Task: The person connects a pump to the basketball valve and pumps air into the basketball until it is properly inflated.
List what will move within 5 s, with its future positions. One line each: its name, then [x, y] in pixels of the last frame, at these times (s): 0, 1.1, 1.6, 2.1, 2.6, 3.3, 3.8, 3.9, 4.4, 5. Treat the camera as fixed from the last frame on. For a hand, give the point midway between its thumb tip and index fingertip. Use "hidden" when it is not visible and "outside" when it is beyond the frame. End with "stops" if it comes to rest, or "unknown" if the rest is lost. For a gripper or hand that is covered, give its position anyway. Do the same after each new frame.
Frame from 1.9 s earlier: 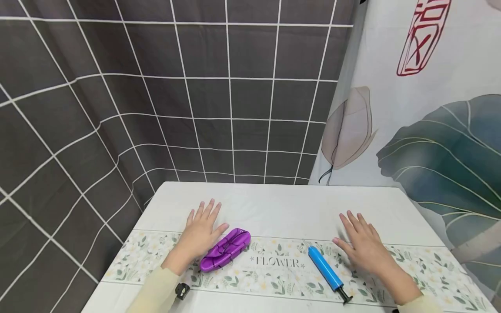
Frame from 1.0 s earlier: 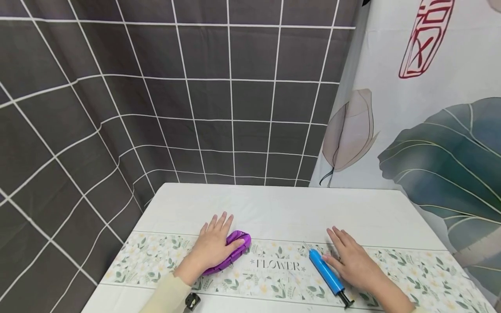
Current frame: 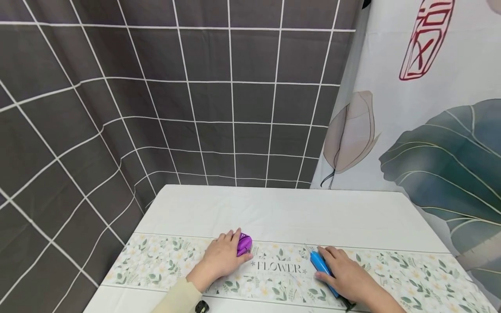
small purple basketball: [232, 252] [240, 247] [248, 251] [252, 254] [251, 256] [253, 255] stops
blue hand pump with black plunger: [330, 278] [331, 260] [325, 253] [315, 251] [311, 242] [308, 236] stops
left hand: [248, 243] [258, 239] [256, 243] [261, 246] [266, 256] [268, 253] [270, 251] stops
right hand: [319, 263] [321, 254] [316, 249] [305, 250] [299, 242] [302, 238] [300, 236] [299, 236] [296, 237] [292, 237]

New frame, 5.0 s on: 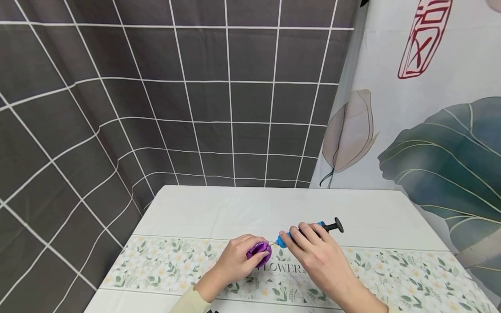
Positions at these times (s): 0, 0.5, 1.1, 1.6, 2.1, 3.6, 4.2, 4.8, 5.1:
small purple basketball: [256, 255] [258, 256] [260, 256] [259, 255] [255, 250] [228, 251] stops
blue hand pump with black plunger: [307, 234] [305, 237] [304, 238] [302, 239] [298, 238] [287, 240] stops
left hand: [271, 250] [272, 249] [274, 250] [275, 250] [269, 244] [275, 240] [296, 242] stops
right hand: [292, 238] [290, 240] [289, 241] [287, 242] [291, 237] [315, 234] [314, 235] [339, 229] [353, 226]

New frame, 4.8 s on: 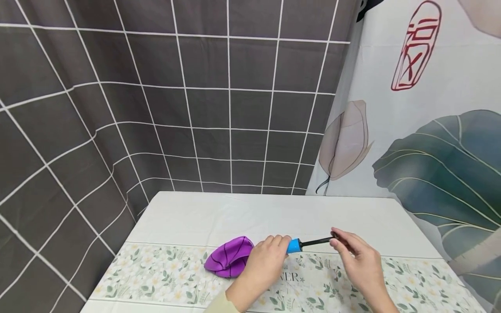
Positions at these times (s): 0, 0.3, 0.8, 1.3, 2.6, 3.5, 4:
right hand: [337, 235] [351, 232] [323, 235] [316, 240] [307, 241] [343, 233] [311, 238]

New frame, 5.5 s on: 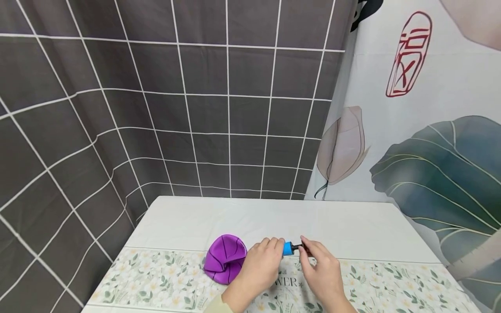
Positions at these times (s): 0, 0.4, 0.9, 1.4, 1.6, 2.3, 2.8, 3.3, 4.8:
right hand: [306, 243] [321, 242] [339, 237] [307, 244] [308, 245] [339, 236] [310, 243] [324, 241] [335, 239]

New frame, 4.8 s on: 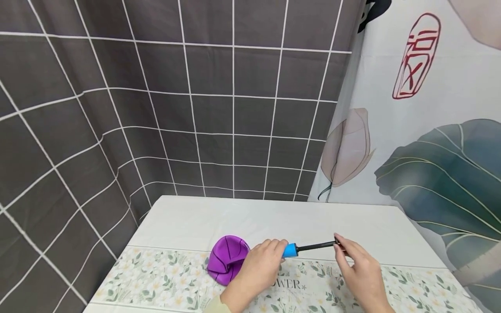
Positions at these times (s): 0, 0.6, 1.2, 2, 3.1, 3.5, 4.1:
right hand: [339, 242] [330, 246] [325, 247] [325, 246] [343, 242] [312, 248] [341, 245]

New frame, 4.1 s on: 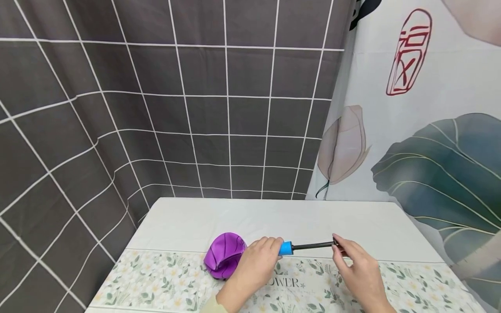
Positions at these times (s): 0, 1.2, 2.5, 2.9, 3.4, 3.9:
right hand: [338, 243] [322, 243] [318, 246] [342, 241] [314, 246] [321, 244]

